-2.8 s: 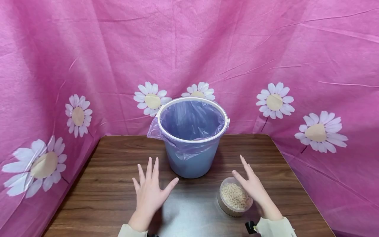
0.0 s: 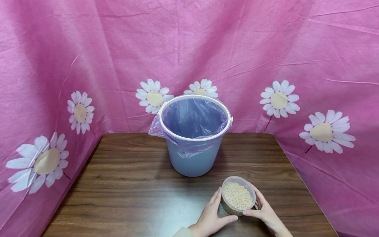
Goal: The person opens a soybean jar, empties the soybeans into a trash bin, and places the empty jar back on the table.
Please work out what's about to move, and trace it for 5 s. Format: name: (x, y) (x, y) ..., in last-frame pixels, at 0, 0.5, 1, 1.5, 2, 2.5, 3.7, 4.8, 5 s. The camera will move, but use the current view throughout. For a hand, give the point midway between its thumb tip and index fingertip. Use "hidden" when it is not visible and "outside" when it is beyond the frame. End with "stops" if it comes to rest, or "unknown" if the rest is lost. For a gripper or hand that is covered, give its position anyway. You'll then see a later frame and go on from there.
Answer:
clear round plastic jar: (238, 197) (233, 194) (227, 189) (218, 189) (211, 190) (211, 193) (207, 190) (205, 192) (201, 190)
translucent round plastic lid: (239, 193) (234, 190) (227, 185) (218, 185) (211, 186) (212, 188) (207, 186) (210, 183) (220, 178)
left hand: (233, 203) (230, 197) (225, 192) (219, 194) (213, 195) (212, 197) (207, 194) (206, 196) (202, 195)
right hand: (252, 200) (247, 197) (240, 192) (229, 192) (221, 191) (224, 190) (216, 192) (221, 185) (230, 182)

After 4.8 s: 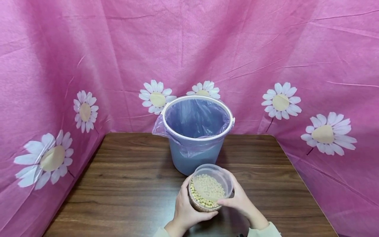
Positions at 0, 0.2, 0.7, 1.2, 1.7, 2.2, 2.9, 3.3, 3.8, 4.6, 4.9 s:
clear round plastic jar: (207, 191) (203, 189) (190, 183) (176, 172) (162, 155) (159, 139) (158, 124) (160, 119) (164, 112) (171, 106) (175, 106)
translucent round plastic lid: (212, 182) (222, 177) (236, 177) (237, 184) (236, 189) (231, 188) stops
left hand: (208, 195) (204, 194) (190, 187) (175, 176) (162, 160) (159, 140) (157, 122) (158, 116) (164, 109) (174, 103) (177, 105)
right hand: (223, 185) (232, 182) (246, 183) (246, 188) (245, 194) (244, 196) (248, 171) (252, 142) (245, 118) (231, 113) (228, 113)

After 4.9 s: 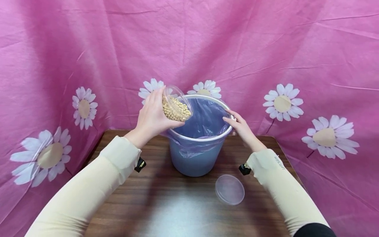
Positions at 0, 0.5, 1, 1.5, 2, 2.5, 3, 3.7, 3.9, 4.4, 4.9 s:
clear round plastic jar: (176, 106) (181, 110) (184, 113) (184, 112) (183, 111) (183, 110) (182, 109) (179, 108) stops
left hand: (178, 104) (184, 109) (185, 111) (185, 110) (184, 110) (184, 109) (184, 110) (183, 108) stops

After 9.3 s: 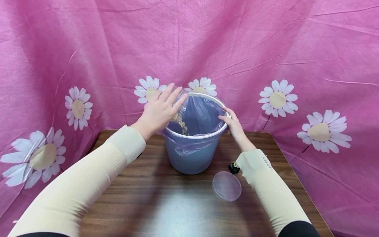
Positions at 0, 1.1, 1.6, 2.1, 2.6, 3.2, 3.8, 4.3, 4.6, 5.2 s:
clear round plastic jar: (176, 104) (179, 103) (181, 101) (181, 103) (183, 105) (177, 101) (181, 107) (182, 106) stops
left hand: (182, 99) (185, 97) (188, 98) (188, 100) (191, 104) (183, 97) (188, 103) (189, 105) (188, 102) (191, 104)

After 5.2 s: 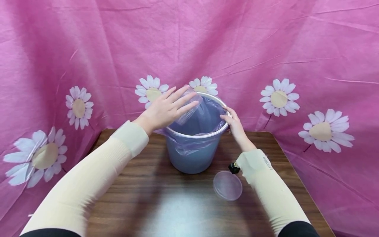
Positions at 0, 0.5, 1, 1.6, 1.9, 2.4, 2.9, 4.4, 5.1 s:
clear round plastic jar: (185, 106) (182, 102) (180, 104) (172, 118) (167, 131) (153, 151) (155, 164) (165, 186) (166, 190)
left hand: (192, 104) (185, 104) (179, 104) (171, 120) (167, 133) (153, 155) (153, 169) (165, 192) (165, 198)

